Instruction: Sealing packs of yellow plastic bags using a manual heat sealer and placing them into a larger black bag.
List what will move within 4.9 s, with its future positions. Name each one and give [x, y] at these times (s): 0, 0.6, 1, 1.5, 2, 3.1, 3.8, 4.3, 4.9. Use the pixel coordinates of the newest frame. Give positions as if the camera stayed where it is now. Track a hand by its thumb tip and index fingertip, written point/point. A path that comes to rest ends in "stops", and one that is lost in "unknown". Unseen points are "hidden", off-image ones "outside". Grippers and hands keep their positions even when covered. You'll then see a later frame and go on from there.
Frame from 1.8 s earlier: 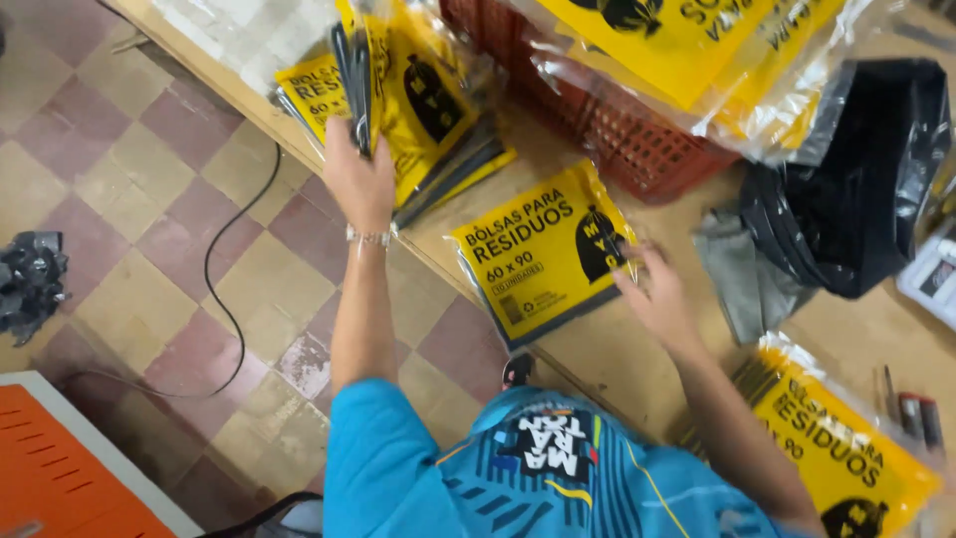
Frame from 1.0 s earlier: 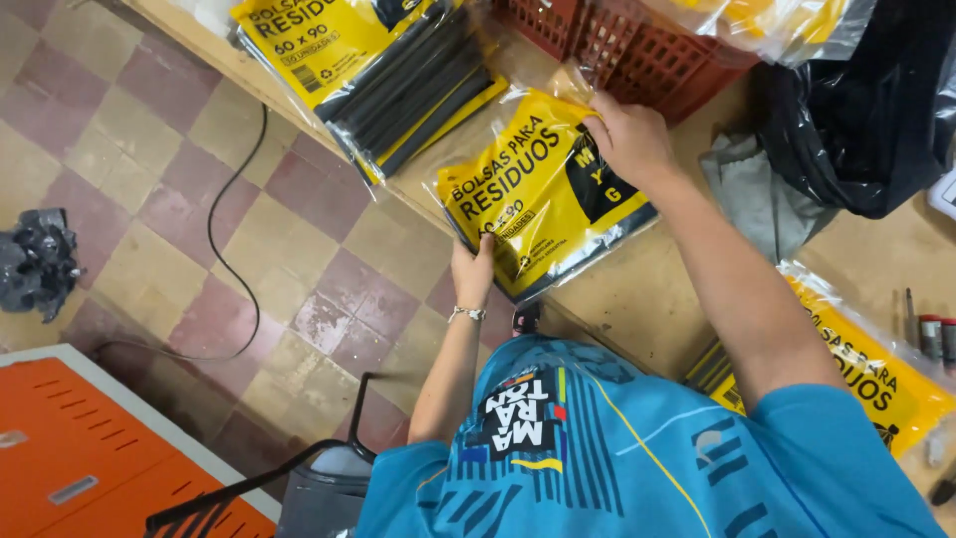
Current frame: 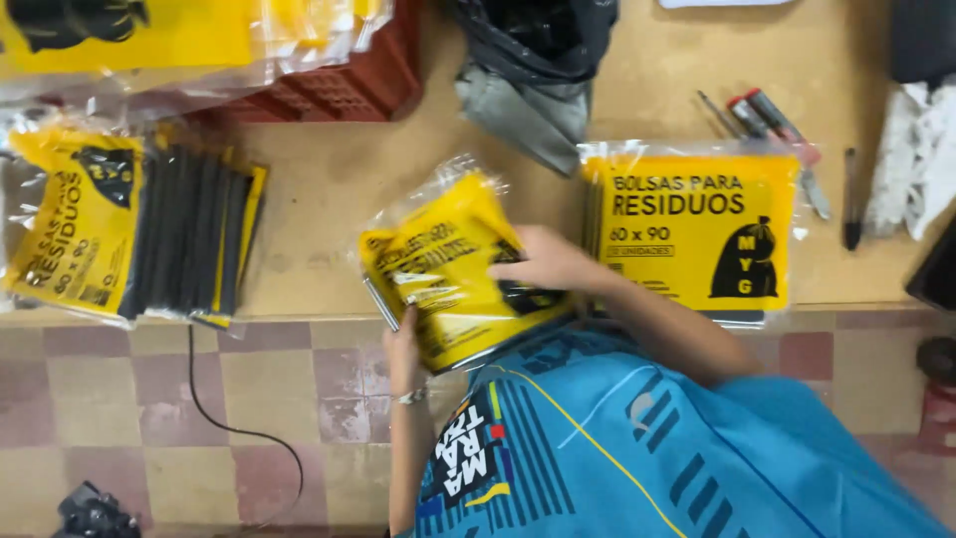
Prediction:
yellow bag packs (small bunch): [456, 272] [712, 237] hidden hidden hidden hidden hidden hidden hidden
stack of yellow bag packs: [690, 232] [690, 232] [690, 232] [690, 232] [690, 232] [690, 232] [690, 232] [690, 232] [711, 243]
large black plastic bag: [535, 37] [535, 37] [535, 37] outside outside [497, 96] [451, 210] [425, 195] [414, 201]
gray cloth: [523, 117] [523, 117] [517, 112] [486, 139] [592, 104] [770, 53] stops
left hand: [423, 293]/[422, 308] [624, 232]/[579, 242] [571, 132]/[533, 108] [519, 91]/[505, 26] [470, 70]/[473, 60] [455, 185]/[457, 185] [386, 281]/[381, 268] [431, 238]/[414, 215] [643, 354]/[592, 269]
right hand: [487, 276]/[493, 257] [757, 239]/[802, 220] [633, 142]/[648, 111] [516, 127]/[540, 103] [637, 70]/[645, 70] [560, 128]/[578, 112] [534, 201]/[524, 173] [541, 194]/[537, 171] [743, 253]/[799, 235]

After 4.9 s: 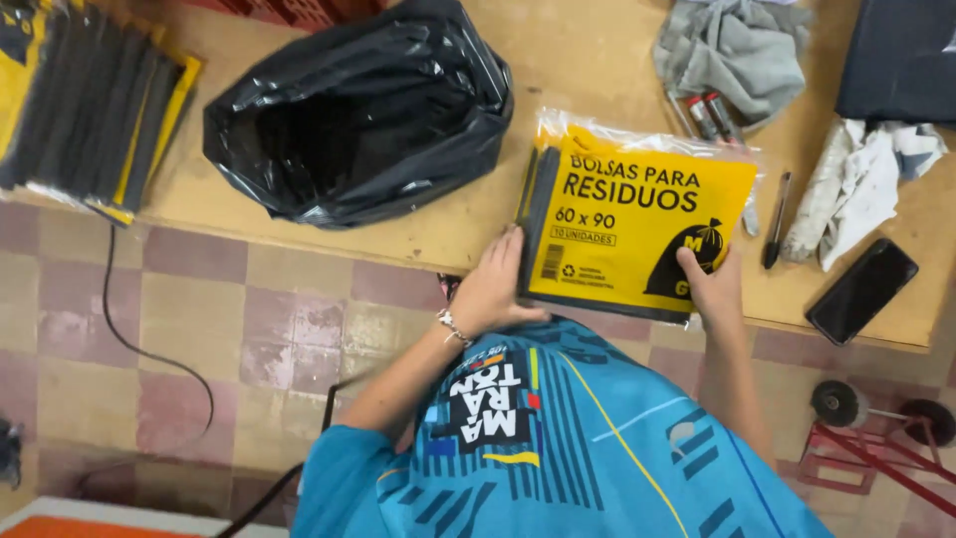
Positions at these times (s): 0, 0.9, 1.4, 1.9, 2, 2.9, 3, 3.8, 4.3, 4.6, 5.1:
stack of yellow bag packs: [635, 224] [631, 219] [630, 230] [593, 204] [522, 169] [382, 149] [384, 158] [367, 174] [451, 180] [512, 170] [500, 155]
large black plastic bag: [358, 120] [358, 120] [358, 120] [358, 120] [358, 120] [309, 219] [319, 233] [309, 232] [348, 128] [409, 106] [409, 116]
left hand: [550, 319]/[520, 229] [553, 209]/[512, 198] [578, 243]/[531, 222] [476, 290]/[424, 243] [408, 274]/[332, 212] [341, 288]/[336, 282] [341, 303]/[345, 302] [258, 158]/[268, 166] [436, 129]/[437, 123] [468, 140]/[473, 106] [367, 240]/[345, 222]
right hand: [660, 239]/[715, 234] [667, 246]/[705, 235] [666, 263]/[668, 242] [619, 277]/[618, 218] [567, 245]/[564, 183] [410, 143]/[437, 124] [407, 148]/[431, 135] [399, 183]/[405, 147] [447, 180]/[463, 160] [505, 176]/[524, 171] [485, 157]/[510, 153]

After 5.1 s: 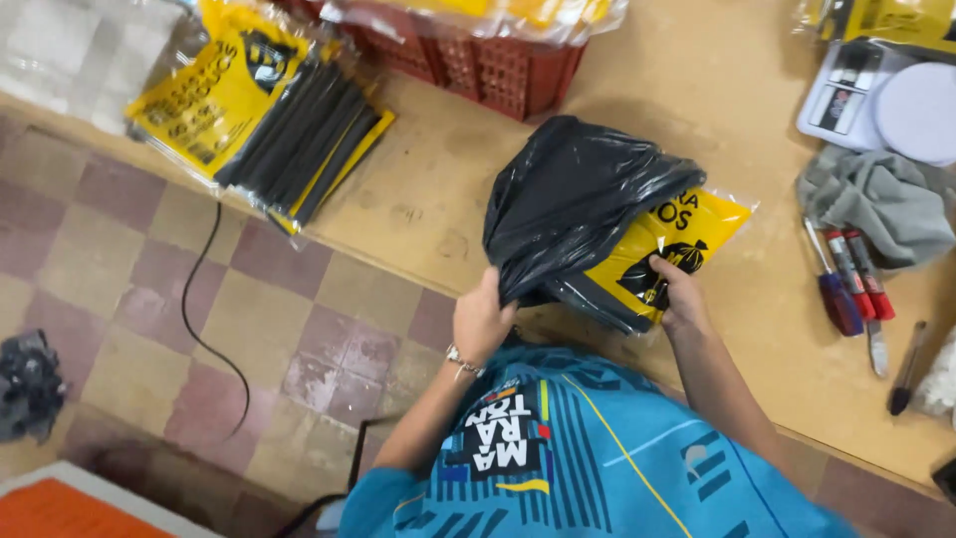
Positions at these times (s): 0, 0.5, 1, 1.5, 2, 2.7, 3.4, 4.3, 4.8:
stack of yellow bag packs: [650, 251] [657, 252] [638, 233] [633, 228] [624, 221] [621, 218] [675, 213] [832, 93] [811, 100]
large black plastic bag: [575, 202] [593, 190] [588, 159] [555, 168] [544, 173] [562, 164] [627, 169] [750, 91] [732, 134]
left hand: [513, 301]/[498, 281] [574, 268]/[549, 227] [532, 213]/[520, 196] [565, 316]/[554, 308] [575, 324]/[574, 324] [613, 298]/[610, 308] [594, 306]/[593, 250] [637, 68]/[635, 79] [498, 262]/[487, 240]
right hand: [641, 251]/[657, 251] [654, 259]/[671, 253] [613, 232]/[634, 242] [604, 223]/[619, 230] [595, 230]/[604, 226] [713, 119]/[722, 158] [736, 279]/[746, 277] [929, 155]/[932, 149] [804, 219]/[799, 211]

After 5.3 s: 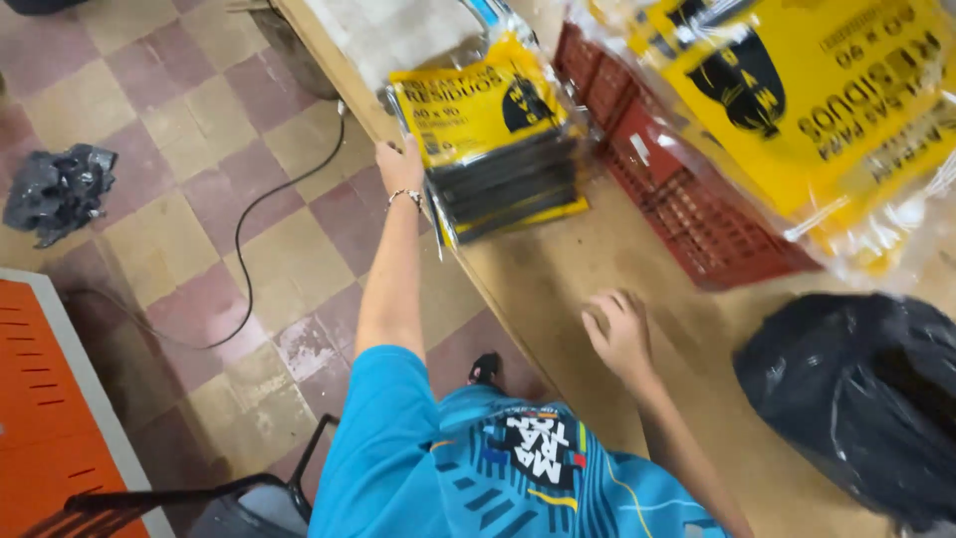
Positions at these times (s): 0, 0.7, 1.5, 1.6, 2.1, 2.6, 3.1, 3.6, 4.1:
yellow bag packs (small bunch): [478, 105] [490, 94] [578, 293] [560, 310] [537, 292] [625, 346] [602, 333] stops
yellow bag packs (small bunch): hidden hidden [480, 138] [480, 138] [480, 138] [480, 138] [489, 112] [492, 110] [487, 118]
left hand: [416, 134]/[397, 143] [448, 112]/[437, 117] [509, 284]/[494, 267] [507, 291]/[491, 275] [485, 291]/[471, 289] [556, 288]/[550, 285] [452, 131]/[418, 128] [453, 128]/[443, 134] [454, 132]/[414, 127]
right hand: [584, 309]/[587, 298] [507, 175]/[507, 149] [641, 314]/[637, 321] [623, 328]/[627, 336] [599, 305]/[612, 307] [695, 380]/[705, 398] [673, 389]/[684, 398] [691, 388]/[705, 387] [639, 318]/[647, 309]

